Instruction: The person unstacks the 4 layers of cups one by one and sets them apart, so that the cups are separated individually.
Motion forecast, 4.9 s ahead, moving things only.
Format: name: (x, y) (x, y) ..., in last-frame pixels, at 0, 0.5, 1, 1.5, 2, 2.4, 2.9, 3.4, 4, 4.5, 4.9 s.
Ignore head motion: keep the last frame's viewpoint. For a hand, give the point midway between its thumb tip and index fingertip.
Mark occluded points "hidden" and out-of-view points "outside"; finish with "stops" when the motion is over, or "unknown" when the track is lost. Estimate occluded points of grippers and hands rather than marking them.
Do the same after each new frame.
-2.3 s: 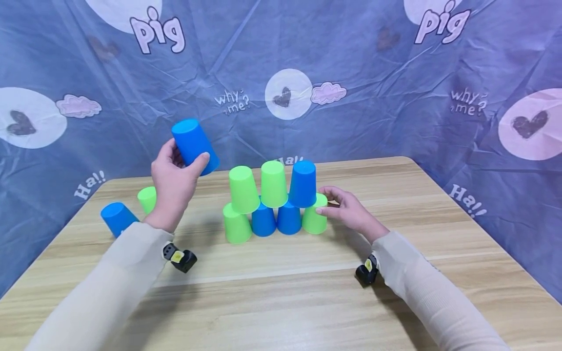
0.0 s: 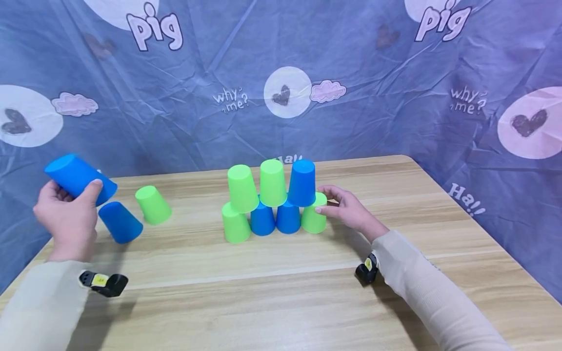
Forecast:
blue plastic cup: (80, 178) (67, 197) (57, 210) (75, 217) (89, 227) stops

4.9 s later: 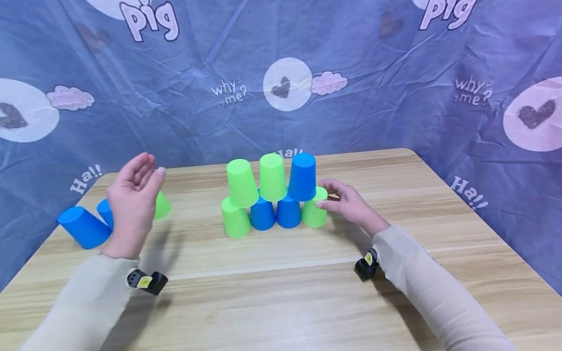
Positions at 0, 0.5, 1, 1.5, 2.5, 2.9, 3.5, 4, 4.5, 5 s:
green plastic cup: (242, 182) (242, 182) (242, 182) (242, 182) (235, 176) (222, 173) (195, 175) (178, 178) (159, 189) (146, 201)
left hand: (157, 160) (211, 166) (237, 175) (245, 180) (238, 175) (225, 172) (199, 174) (180, 177) (160, 188) (143, 200)

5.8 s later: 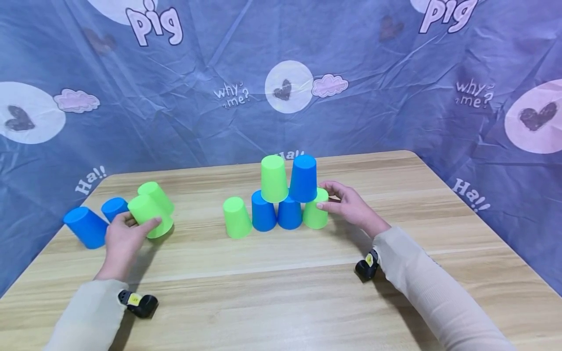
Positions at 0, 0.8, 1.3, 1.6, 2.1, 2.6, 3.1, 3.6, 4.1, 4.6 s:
left hand: (144, 215) (148, 221) (148, 222) (147, 219) (140, 206) (143, 195) (173, 189) (209, 187) (240, 183) (264, 174)

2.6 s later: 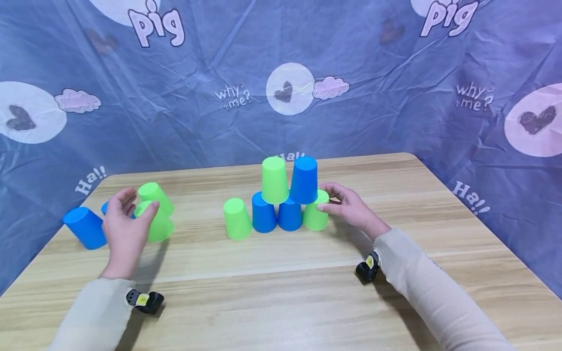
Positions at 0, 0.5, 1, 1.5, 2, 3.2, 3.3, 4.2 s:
left hand: (144, 195) (174, 189) (210, 188) (242, 184) (265, 175) (280, 172) (280, 172) (278, 168)

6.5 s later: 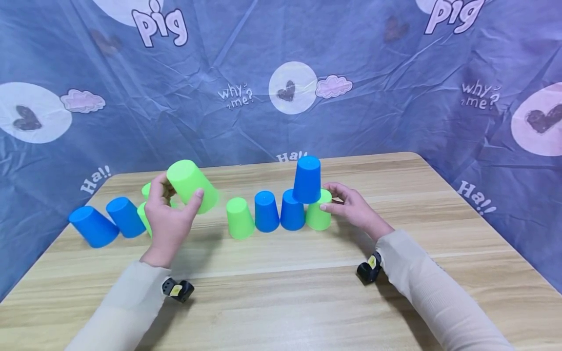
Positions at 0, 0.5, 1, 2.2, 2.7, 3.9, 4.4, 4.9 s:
green plastic cup: (192, 186) (157, 184) (124, 190) (117, 219) (119, 230) (126, 237) stops
left hand: (191, 181) (154, 178) (119, 184) (107, 218) (109, 227) (116, 235) (115, 230) (106, 210)

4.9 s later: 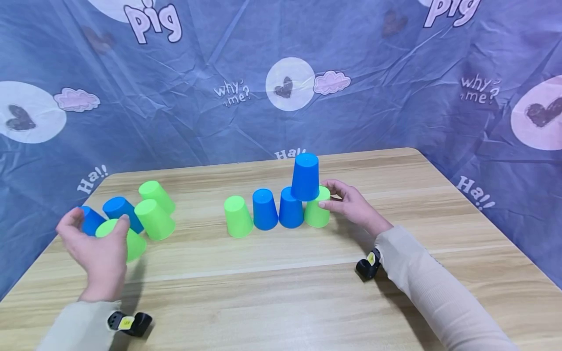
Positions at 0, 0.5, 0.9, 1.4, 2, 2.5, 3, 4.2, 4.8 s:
blue plastic cup: (306, 176) (306, 176) (306, 176) (306, 176) (306, 176) (305, 176) (305, 175) (303, 172) (287, 169)
left hand: (101, 211) (164, 205) (208, 197) (259, 184) (294, 176) (306, 174) (308, 175) (307, 173) (292, 170)

